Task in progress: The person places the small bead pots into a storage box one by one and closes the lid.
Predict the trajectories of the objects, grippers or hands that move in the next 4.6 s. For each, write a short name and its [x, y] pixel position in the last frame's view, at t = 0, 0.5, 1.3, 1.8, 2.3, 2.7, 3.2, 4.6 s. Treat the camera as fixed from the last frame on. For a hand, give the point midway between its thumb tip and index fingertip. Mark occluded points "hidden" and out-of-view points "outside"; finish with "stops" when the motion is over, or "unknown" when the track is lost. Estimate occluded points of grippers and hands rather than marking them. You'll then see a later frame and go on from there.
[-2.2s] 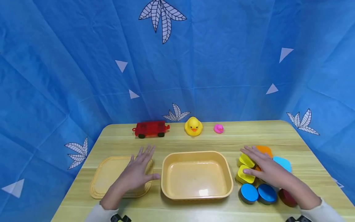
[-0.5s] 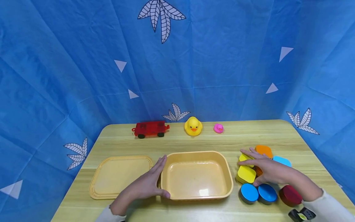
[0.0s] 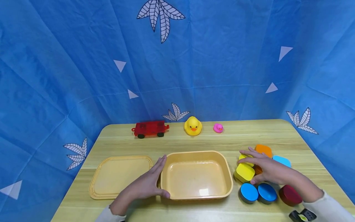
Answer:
yellow square bead pot: [244, 173] [244, 166] [227, 160] [207, 158] [190, 158] [181, 162] [179, 161] [177, 162]
right hand: [243, 171] [242, 164] [226, 158] [205, 157] [189, 157] [181, 161] [177, 160] [181, 160]

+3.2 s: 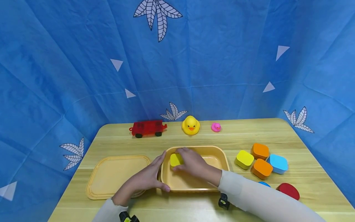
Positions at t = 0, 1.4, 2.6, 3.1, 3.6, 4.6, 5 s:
right hand: [175, 160] [179, 159] [216, 156] [232, 153] [240, 156] [239, 156] [238, 153]

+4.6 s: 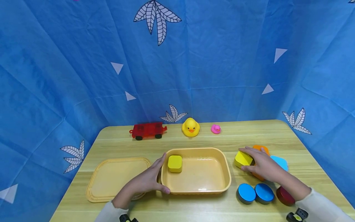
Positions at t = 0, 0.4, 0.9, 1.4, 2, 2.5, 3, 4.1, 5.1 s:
yellow square bead pot: [243, 160] [240, 157] [234, 154] [225, 154] [211, 157] [200, 159] [192, 163] stops
right hand: [239, 157] [237, 154] [231, 152] [223, 153] [208, 155] [198, 158] [191, 161] [189, 161] [201, 160]

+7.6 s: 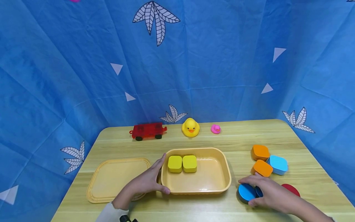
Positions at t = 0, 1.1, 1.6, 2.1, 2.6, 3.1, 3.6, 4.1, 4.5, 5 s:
blue round bead pot: [246, 194] [248, 180] [243, 169] [230, 162] [218, 160] [208, 160] [203, 162] stops
right hand: [243, 192] [243, 179] [239, 167] [227, 161] [216, 158] [206, 158] [200, 160] [199, 161] [199, 160] [203, 158]

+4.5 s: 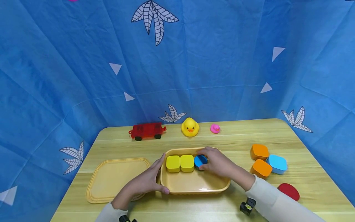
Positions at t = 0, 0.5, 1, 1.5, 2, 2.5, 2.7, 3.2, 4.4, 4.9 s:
orange square bead pot: [259, 152] [259, 152] [259, 152] [259, 152] [259, 152] [259, 152] [259, 152] [259, 152] [258, 151] [248, 149]
right hand: [198, 160] [203, 158] [210, 156] [222, 153] [237, 151] [252, 149] [253, 149] [253, 149] [251, 148] [243, 147]

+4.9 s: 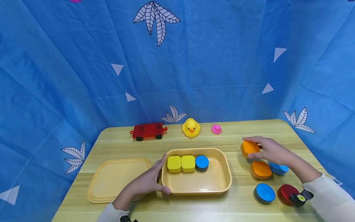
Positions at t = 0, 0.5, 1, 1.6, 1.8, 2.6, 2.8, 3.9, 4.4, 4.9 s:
orange square bead pot: [250, 149] [239, 149] [228, 151] [219, 155] [219, 157] [215, 162] stops
right hand: [244, 147] [235, 147] [224, 149] [216, 153] [215, 156] [211, 162] [210, 162] [212, 161] [220, 158] [235, 158]

